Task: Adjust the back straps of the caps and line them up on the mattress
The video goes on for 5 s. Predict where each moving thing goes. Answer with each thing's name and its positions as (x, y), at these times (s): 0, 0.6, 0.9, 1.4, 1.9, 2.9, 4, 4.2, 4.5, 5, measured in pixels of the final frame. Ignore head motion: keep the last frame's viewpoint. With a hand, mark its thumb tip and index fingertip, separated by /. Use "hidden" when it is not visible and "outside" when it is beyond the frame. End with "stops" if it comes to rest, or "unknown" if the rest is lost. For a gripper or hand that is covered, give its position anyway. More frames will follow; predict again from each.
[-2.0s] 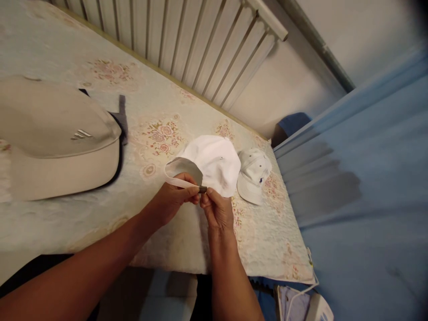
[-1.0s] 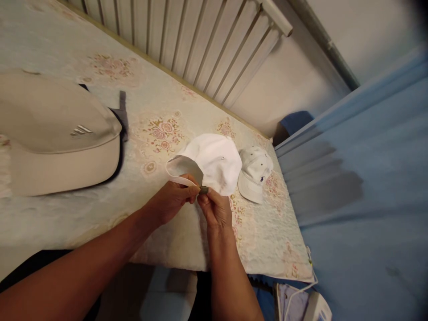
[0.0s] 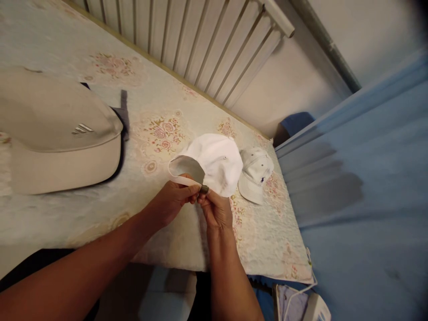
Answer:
right hand: (203, 189)/(204, 196) (204, 191)/(208, 194) (204, 190)/(210, 197) (204, 189)/(208, 192) (204, 188)/(212, 187) (205, 186)/(207, 190) unknown

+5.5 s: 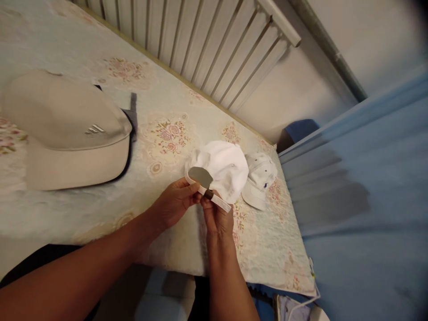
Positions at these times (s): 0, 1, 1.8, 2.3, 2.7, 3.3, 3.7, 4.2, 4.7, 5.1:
left hand: (203, 186)/(199, 193) (209, 194)/(206, 193) (203, 183)/(206, 183) (187, 163)/(195, 161) (190, 165)/(192, 163) (192, 168)/(193, 165) (191, 166)/(192, 164) (190, 167)/(192, 164) (187, 162)/(193, 159) (186, 162)/(190, 160)
right hand: (211, 190)/(212, 193) (208, 193)/(220, 176) (213, 192)/(221, 176) (213, 195)/(220, 177) (216, 195)/(222, 179) (214, 202)/(226, 181) (218, 195)/(226, 178) (218, 192)/(227, 175) (215, 197)/(230, 173) (226, 188)/(230, 175)

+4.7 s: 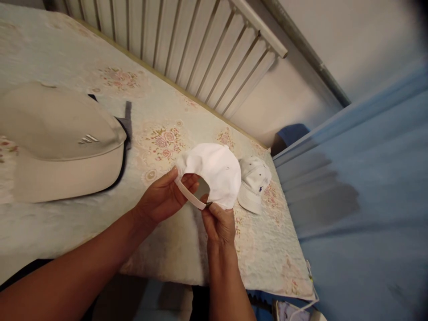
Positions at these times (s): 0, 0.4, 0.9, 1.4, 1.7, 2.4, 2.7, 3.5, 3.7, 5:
white cap with black CK logo: (212, 172) (212, 168) (208, 169) (205, 168) (205, 169) (211, 170) (209, 171) (203, 168) (202, 166) (209, 177)
left hand: (182, 169)/(187, 167) (180, 169)/(184, 167) (208, 202)/(205, 198) (203, 197)/(198, 201) (201, 196)/(196, 201) (191, 178)/(192, 175) (194, 181)/(199, 178) (186, 172)/(193, 161) (180, 166)/(188, 157) (181, 169)/(192, 166)
right hand: (210, 203)/(224, 179) (220, 194)/(225, 181) (214, 193)/(217, 180) (218, 191)/(219, 178) (228, 188)/(228, 177) (232, 191)/(236, 182) (227, 191)/(229, 181) (224, 191)/(231, 179) (227, 192)/(232, 180) (257, 198)/(226, 181)

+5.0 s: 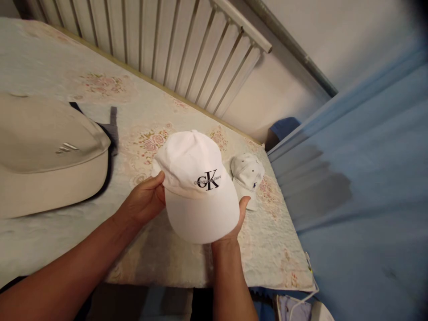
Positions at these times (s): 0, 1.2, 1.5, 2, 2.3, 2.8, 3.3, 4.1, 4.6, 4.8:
white cap with black CK logo: (197, 177) (202, 180) (205, 180) (211, 179) (209, 175) (193, 177) (193, 174) (187, 174) stops
right hand: (248, 194)/(216, 181) (224, 188)/(212, 182) (224, 188)/(215, 179) (230, 186)/(228, 175) (232, 186)/(233, 175) (210, 189)/(211, 176) (225, 185)/(222, 176) (213, 188)/(213, 176) (221, 187)/(220, 181) (221, 188)/(221, 181)

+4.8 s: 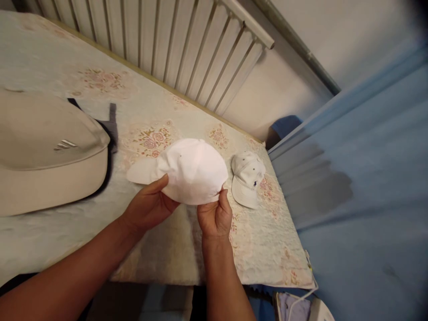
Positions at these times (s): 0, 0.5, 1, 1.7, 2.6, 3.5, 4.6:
left hand: (171, 174)/(181, 160) (167, 171)/(179, 163) (166, 169)/(181, 163) (153, 163)/(176, 159) (165, 166)/(179, 162) (162, 168)/(178, 168) (169, 169)/(172, 171)
right hand: (222, 187)/(222, 180) (221, 186)/(214, 178) (211, 187)/(211, 183) (216, 189)/(218, 188) (214, 188)/(217, 190) (214, 190)/(217, 187) (210, 191)/(212, 191)

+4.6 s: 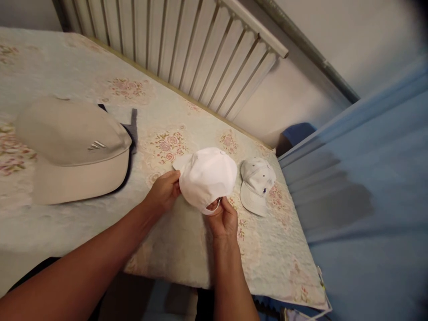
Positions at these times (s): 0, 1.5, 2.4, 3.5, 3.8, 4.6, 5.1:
white cap with black CK logo: (206, 178) (204, 167) (201, 168) (203, 167) (203, 169) (201, 174) (201, 176)
left hand: (182, 171)/(185, 172) (194, 182)/(201, 189) (200, 193)/(199, 198) (187, 175)/(191, 174) (176, 167)/(189, 163) (186, 172)/(187, 163) (185, 173)/(184, 165)
right hand: (221, 195)/(222, 195) (223, 191)/(224, 192) (212, 198)/(216, 192) (226, 191)/(225, 190) (226, 193)/(226, 189) (223, 193)/(221, 193) (220, 193)/(218, 193)

